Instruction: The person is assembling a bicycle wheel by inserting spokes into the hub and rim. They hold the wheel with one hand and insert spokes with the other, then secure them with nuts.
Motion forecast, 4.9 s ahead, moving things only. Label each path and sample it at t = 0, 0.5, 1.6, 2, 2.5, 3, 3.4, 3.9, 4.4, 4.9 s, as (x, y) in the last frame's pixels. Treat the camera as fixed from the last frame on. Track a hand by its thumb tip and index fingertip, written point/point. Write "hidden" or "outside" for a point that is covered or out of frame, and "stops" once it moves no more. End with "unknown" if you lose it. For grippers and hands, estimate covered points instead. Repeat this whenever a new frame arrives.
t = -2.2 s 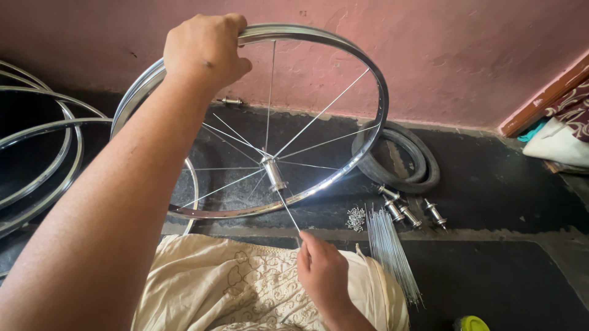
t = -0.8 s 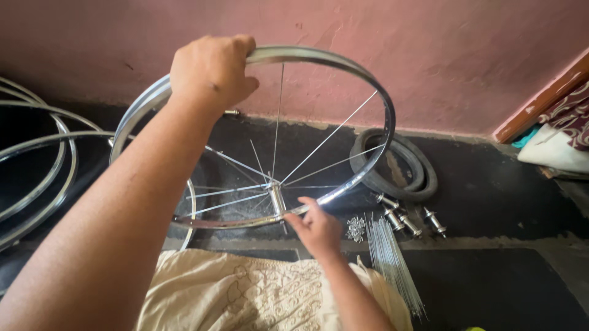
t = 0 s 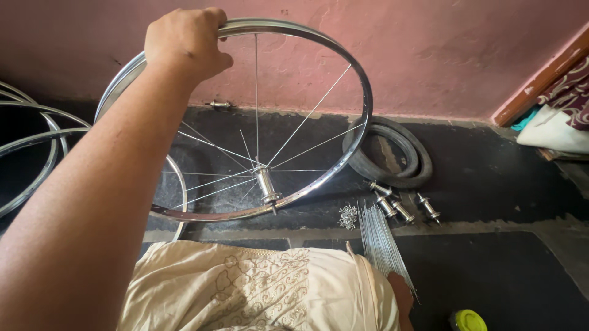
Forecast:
chrome bicycle wheel with hub and spokes: (235, 121) (240, 124) (275, 119) (270, 116) (271, 117) (278, 116) (278, 116) (268, 112) stops
thin steel spoke: hidden (401, 249) (405, 262) (295, 225) (298, 217) (426, 315) (335, 292) (280, 229) (291, 212) (292, 211)
left hand: (226, 62)/(218, 38) (212, 72)/(196, 11) (264, 46)/(256, 24) (248, 43)/(241, 28) (244, 48)/(238, 32) (251, 48)/(239, 41) (251, 44)/(241, 40) (230, 38)/(215, 36) (224, 46)/(220, 25) (228, 45)/(223, 29)
right hand: (387, 286)/(396, 285) (404, 284)/(403, 277) (399, 294)/(402, 277) (321, 301)/(317, 276) (323, 283)/(314, 257) (430, 309)/(409, 298) (355, 287)/(353, 283) (317, 293)/(319, 289) (305, 260)/(307, 256) (305, 259)/(307, 257)

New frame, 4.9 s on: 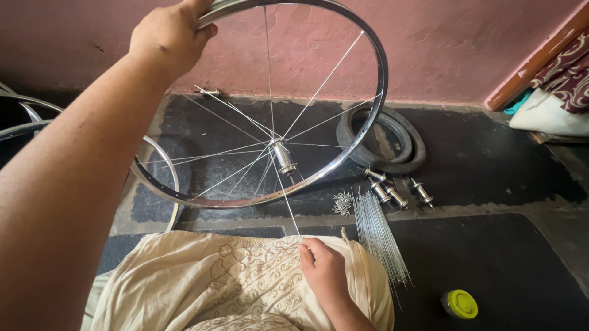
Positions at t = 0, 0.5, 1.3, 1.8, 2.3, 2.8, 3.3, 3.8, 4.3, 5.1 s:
chrome bicycle wheel with hub and spokes: (258, 103) (258, 103) (257, 105) (245, 104) (250, 105) (259, 108) (249, 110) (284, 145) (272, 108) (261, 114)
thin steel spoke: (286, 200) (286, 199) (270, 143) hidden hidden hidden hidden hidden hidden hidden
left hand: (215, 29)/(209, 11) (216, 28)/(209, 16) (214, 35)/(208, 17) (182, 39)/(172, 20) (193, 42)/(185, 24) (224, 34)/(207, 25) (215, 37)/(204, 2) (282, 42)/outside (317, 99)/(302, 48) (316, 111)/(288, 82)
right hand: (300, 246)/(302, 244) (299, 247)/(301, 244) (274, 196)/(272, 189) (274, 165)/(277, 156) (259, 186)/(278, 155) (297, 202)/(325, 173) (283, 206)/(309, 175) (274, 247)/(279, 230) (339, 207)/(345, 198) (344, 213)/(362, 201)

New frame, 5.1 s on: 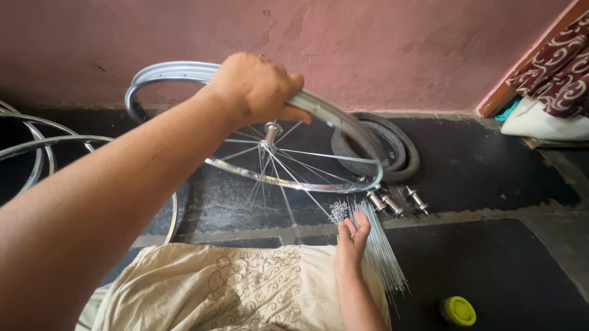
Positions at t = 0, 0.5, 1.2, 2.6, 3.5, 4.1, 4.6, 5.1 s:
chrome bicycle wheel with hub and spokes: (256, 127) (221, 136) (204, 140) (226, 138) (205, 152) (224, 136) (206, 142) (199, 156)
left hand: (309, 122)/(282, 96) (252, 34)/(234, 20) (216, 29)/(199, 32) (195, 175)/(195, 137) (168, 190)/(155, 122) (179, 170)/(164, 106) (156, 191)/(138, 116) (149, 144)/(154, 76)
right hand: (342, 222)/(360, 209) (389, 236)/(383, 223) (291, 251)/(291, 233) (286, 261)/(285, 247) (285, 264)/(284, 251) (285, 266)/(284, 255) (283, 266)/(284, 257) (282, 251)/(280, 239)

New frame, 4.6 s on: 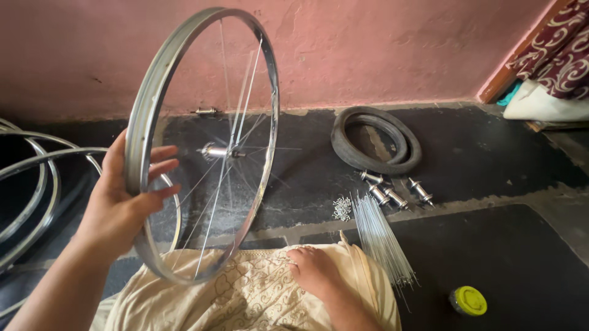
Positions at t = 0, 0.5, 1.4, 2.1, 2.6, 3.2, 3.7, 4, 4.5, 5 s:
chrome bicycle wheel with hub and spokes: (204, 147) (198, 161) (233, 151) (246, 132) (237, 144) (211, 162) (212, 160) (214, 165) (216, 168) (209, 167)
left hand: (158, 199)/(135, 125) (148, 152)/(149, 85) (191, 110)/(215, 56) (228, 86)/(220, 24) (207, 99)/(199, 55) (227, 56)/(224, 29) (237, 51)/(220, 17) (239, 58)/(228, 58) (237, 70)/(227, 65) (210, 92)/(210, 66)
right hand: (290, 266)/(291, 257) (289, 251)/(286, 239) (279, 140)/(280, 140) (322, 181)/(310, 169) (310, 185)/(306, 180) (256, 223)/(250, 208) (236, 236)/(224, 224) (271, 147)/(267, 139) (243, 140)/(239, 121) (242, 144)/(262, 136)

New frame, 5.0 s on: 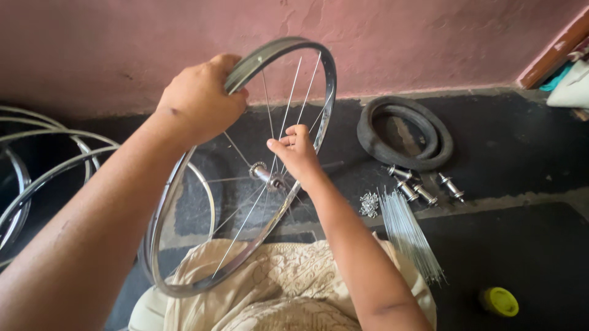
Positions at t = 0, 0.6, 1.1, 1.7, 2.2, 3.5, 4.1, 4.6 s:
chrome bicycle wheel with hub and spokes: (241, 167) (242, 166) (247, 169) (247, 175) (225, 170) (205, 168) (204, 156) (201, 153)
left hand: (241, 94)/(240, 66) (241, 98)/(240, 65) (228, 131)/(218, 88) (236, 149)/(253, 123) (178, 254)/(207, 212) (139, 246)/(145, 211) (119, 206)/(155, 164) (112, 215)/(156, 166)
right hand: (269, 140)/(287, 130) (275, 143)/(271, 148) (272, 143)/(270, 139) (263, 170)/(258, 162) (303, 177)/(299, 172) (383, 217)/(380, 214) (365, 228)/(369, 223) (378, 228)/(377, 226)

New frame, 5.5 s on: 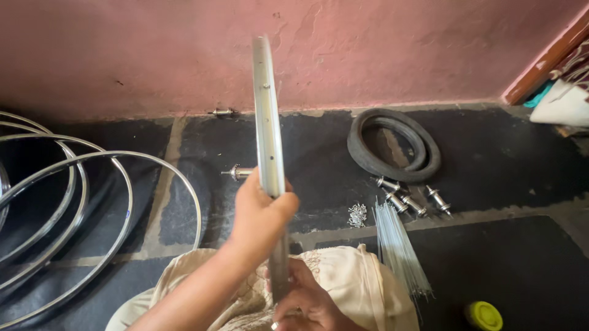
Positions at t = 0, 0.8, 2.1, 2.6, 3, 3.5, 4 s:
chrome bicycle wheel with hub and spokes: (272, 170) (284, 165) (272, 176) stops
small silver spoke nut: hidden hidden (347, 249) (310, 192) hidden hidden hidden
left hand: (294, 195)/(288, 183) (299, 197)/(302, 205) (289, 189)/(295, 191) (297, 191)/(304, 187) (302, 192)/(308, 189) stops
right hand: (282, 330)/(281, 320) (292, 308)/(296, 297) (349, 251)/(350, 246) (316, 194)/(316, 184) (308, 197)/(303, 184) stops

